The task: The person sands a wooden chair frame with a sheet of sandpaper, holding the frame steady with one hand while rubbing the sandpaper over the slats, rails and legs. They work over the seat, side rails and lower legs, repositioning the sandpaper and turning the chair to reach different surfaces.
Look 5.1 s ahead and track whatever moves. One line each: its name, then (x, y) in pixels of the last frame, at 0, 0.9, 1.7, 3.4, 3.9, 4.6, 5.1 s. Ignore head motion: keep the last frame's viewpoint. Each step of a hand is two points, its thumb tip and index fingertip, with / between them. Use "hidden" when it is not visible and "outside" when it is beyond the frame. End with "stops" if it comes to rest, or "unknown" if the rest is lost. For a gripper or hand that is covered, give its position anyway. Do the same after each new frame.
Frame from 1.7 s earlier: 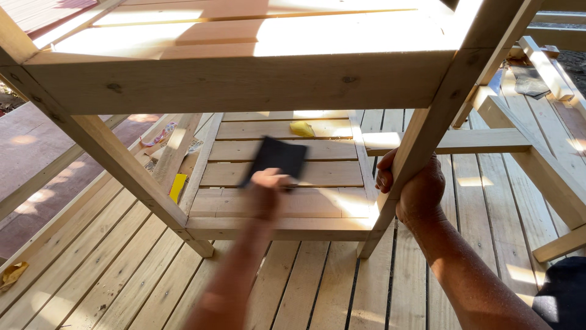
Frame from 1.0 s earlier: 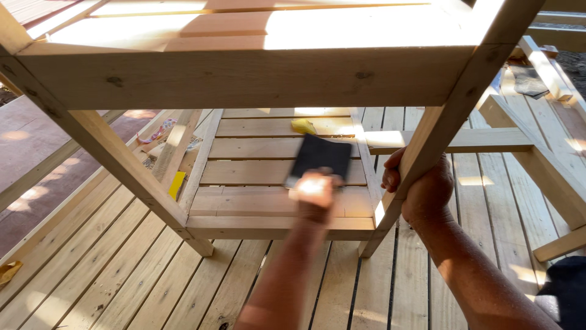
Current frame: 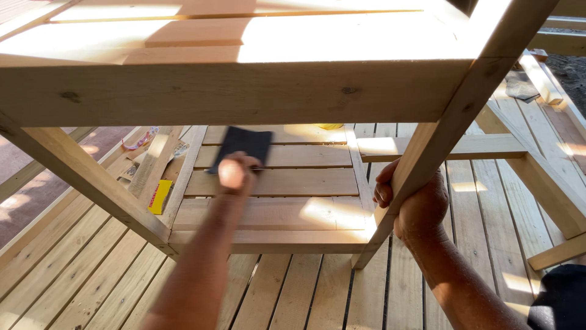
black sandpaper sheet: (244, 150) (262, 147) (279, 146) (306, 132) (232, 138) (264, 142) (223, 139)
left hand: (252, 157)/(260, 162) (273, 159)/(278, 157) (290, 152)/(293, 153) (309, 140)/(315, 141) (247, 138)/(251, 137) (275, 125)/(277, 121) (232, 141)/(236, 139)
right hand: (413, 162)/(385, 180) (423, 156)/(390, 179) (427, 155)/(396, 180) (431, 161)/(398, 182) (429, 168)/(399, 187) stops

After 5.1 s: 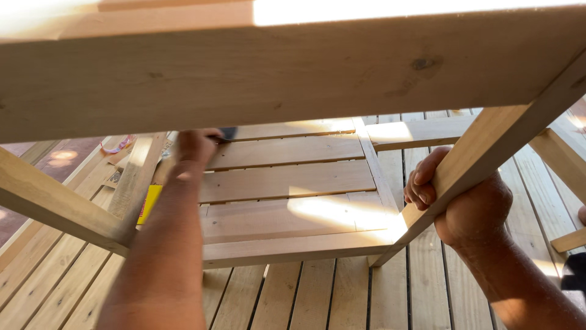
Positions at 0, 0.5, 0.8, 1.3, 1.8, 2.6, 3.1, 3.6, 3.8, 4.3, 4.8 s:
black sandpaper sheet: (214, 135) (313, 127) (260, 133) (257, 133) (304, 130) (309, 139) (300, 158) (305, 154) (308, 144) (316, 144) (318, 146)
left hand: (225, 136)/(228, 134) (320, 130)/(325, 130) (274, 133)/(280, 131) (273, 136)/(278, 133) (319, 131)/(324, 130) (325, 150)/(328, 137) (330, 167)/(324, 148) (339, 157)/(334, 144) (341, 144)/(335, 132) (348, 150)/(344, 137) (346, 151)/(345, 137)
right hand: (459, 158)/(425, 177) (446, 153)/(416, 180) (442, 152)/(410, 181) (440, 152)/(408, 180) (439, 153)/(408, 183) (444, 149)/(407, 179) (438, 150)/(404, 176) (434, 150)/(402, 178) stops

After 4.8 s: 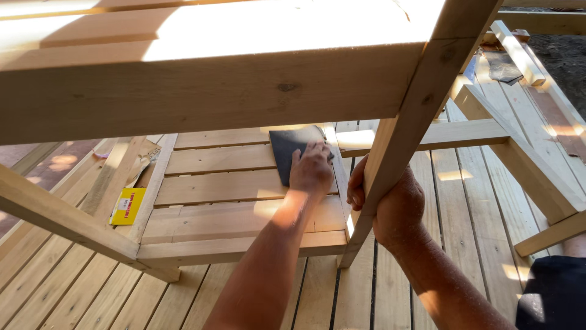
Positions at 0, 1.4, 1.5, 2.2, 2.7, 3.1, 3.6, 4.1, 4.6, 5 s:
black sandpaper sheet: (299, 152) (282, 151) (281, 156) (291, 144) (295, 143) (295, 151) (290, 165) (299, 156) (303, 156) (297, 145)
left hand: (325, 158)/(326, 144) (309, 154)/(309, 141) (307, 163)/(309, 146) (315, 147)/(316, 138) (321, 145)/(321, 135) (319, 159)/(321, 145) (314, 178)/(318, 157) (328, 161)/(327, 146) (333, 166)/(331, 151) (320, 156)/(322, 140)
right hand: (385, 157)/(356, 184) (386, 157)/(356, 184) (387, 157)/(357, 183) (386, 158)/(362, 184) (389, 158)/(364, 184) (387, 158)/(366, 183) (387, 155)/(365, 179) (399, 156)/(371, 180) (376, 133)/(345, 154) (334, 178)/(341, 145)

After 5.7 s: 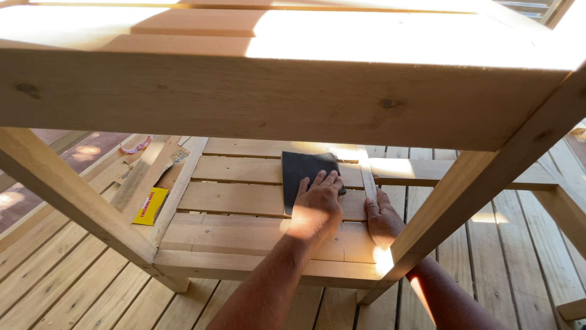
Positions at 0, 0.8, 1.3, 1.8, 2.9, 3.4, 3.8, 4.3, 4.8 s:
black sandpaper sheet: (310, 179) (217, 163) (236, 163) (284, 154) (326, 155) (326, 153) (294, 152) (305, 153) (305, 154)
left hand: (337, 194)/(337, 177) (246, 162)/(246, 152) (258, 160)/(261, 159) (300, 150)/(302, 157) (338, 156)/(345, 155) (343, 153)/(350, 155) (313, 148)/(320, 156) (322, 158)/(331, 158) (323, 157)/(329, 160)

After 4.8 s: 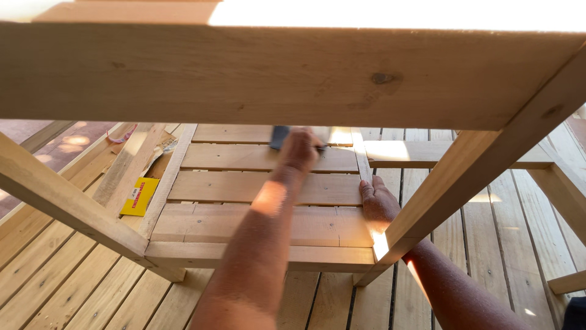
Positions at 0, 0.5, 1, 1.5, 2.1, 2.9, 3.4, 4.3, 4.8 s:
black sandpaper sheet: (299, 138) (314, 140) (311, 138) (313, 143) (278, 138) (326, 139) (322, 139) (306, 140) (298, 139)
left hand: (317, 141)/(324, 143) (334, 144)/(338, 147) (332, 145)/(336, 149) (335, 146)/(341, 147) (297, 140)/(305, 139) (346, 140)/(350, 144) (348, 140)/(351, 145) (331, 138)/(333, 143) (326, 136)/(327, 140)

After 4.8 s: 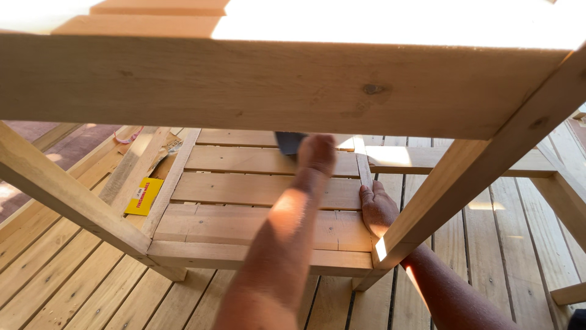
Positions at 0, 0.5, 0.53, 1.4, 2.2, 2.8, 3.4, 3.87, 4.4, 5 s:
black sandpaper sheet: (301, 143) (306, 143) (309, 144) (294, 143) (290, 147) (292, 149) (292, 147) (295, 148) (291, 147) (280, 145)
left hand: (329, 140)/(330, 145) (335, 144)/(337, 149) (338, 145)/(340, 149) (329, 143)/(332, 142) (333, 142)/(334, 143) (343, 131)/(341, 125) (335, 138)/(337, 135) (334, 136)/(332, 126) (328, 142)/(328, 129) (314, 145)/(315, 142)

